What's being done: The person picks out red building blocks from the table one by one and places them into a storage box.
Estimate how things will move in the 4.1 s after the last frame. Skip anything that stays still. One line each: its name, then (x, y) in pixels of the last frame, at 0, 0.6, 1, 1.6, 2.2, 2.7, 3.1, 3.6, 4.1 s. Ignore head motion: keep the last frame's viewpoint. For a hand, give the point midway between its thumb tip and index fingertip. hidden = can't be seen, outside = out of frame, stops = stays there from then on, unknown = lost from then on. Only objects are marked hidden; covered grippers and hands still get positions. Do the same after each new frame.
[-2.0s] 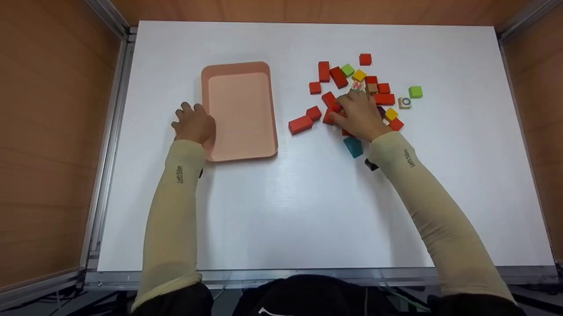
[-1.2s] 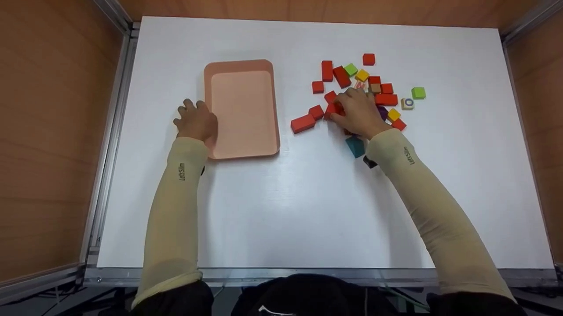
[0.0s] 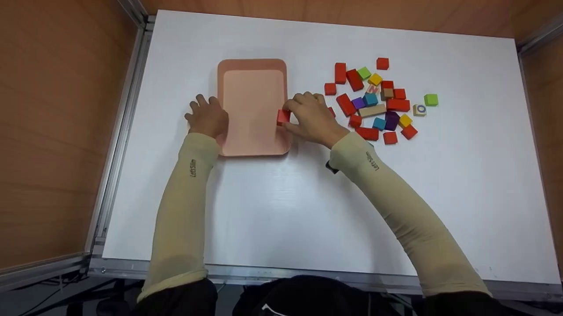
red cube block: (283, 118) (272, 140) stops
long red rectangular block: hidden (315, 124) (315, 124) (315, 124) (315, 124) (312, 125) (311, 123) (299, 108) (272, 111)
right hand: (278, 120) (268, 140) (269, 141) (274, 132) (303, 123) (308, 126) (307, 123) (295, 109) (269, 112)

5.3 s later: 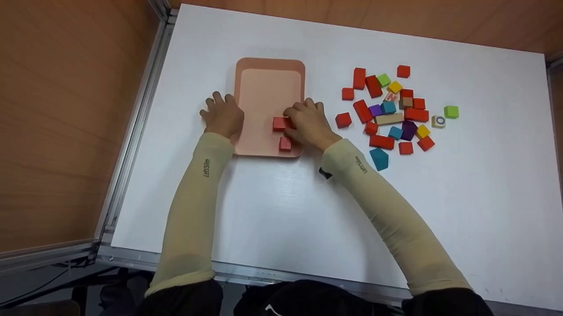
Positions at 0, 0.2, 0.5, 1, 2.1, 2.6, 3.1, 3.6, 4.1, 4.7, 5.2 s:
red cube block: (343, 120) (343, 120) (343, 120) (343, 120) (332, 107) (304, 97) (290, 102) stops
right hand: (280, 124) (283, 120) (302, 114) (334, 113) (324, 108) (297, 98) (282, 101) (284, 104) (285, 99) (329, 88) (359, 91)

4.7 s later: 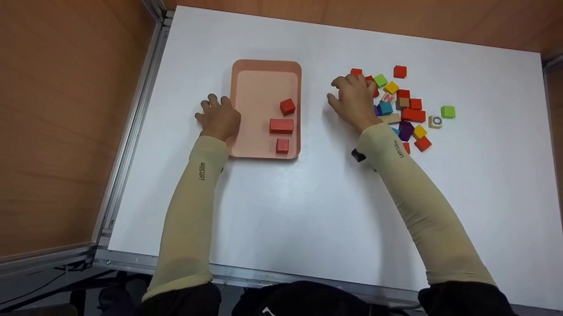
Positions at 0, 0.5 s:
right hand: (326, 89) (355, 92)

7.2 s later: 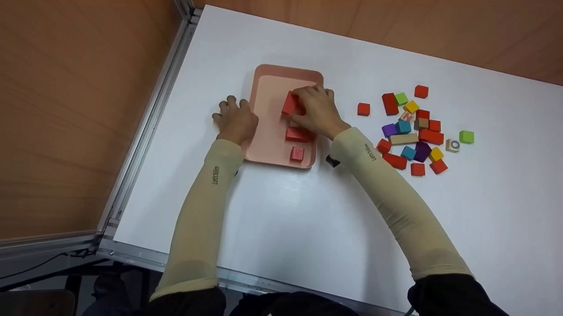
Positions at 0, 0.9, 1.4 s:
long red rectangular block: (290, 104) (286, 115) (286, 115)
right hand: (286, 105) (281, 118) (307, 100)

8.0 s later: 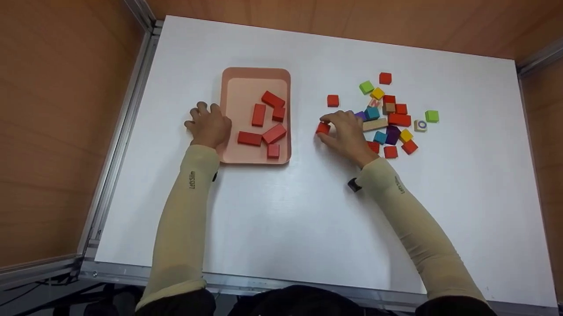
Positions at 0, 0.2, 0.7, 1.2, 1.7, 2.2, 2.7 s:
red cube block: (323, 129) (303, 128) (263, 141) (257, 151) stops
right hand: (314, 128) (294, 128) (254, 141) (246, 151) (248, 149) (284, 135) (354, 117)

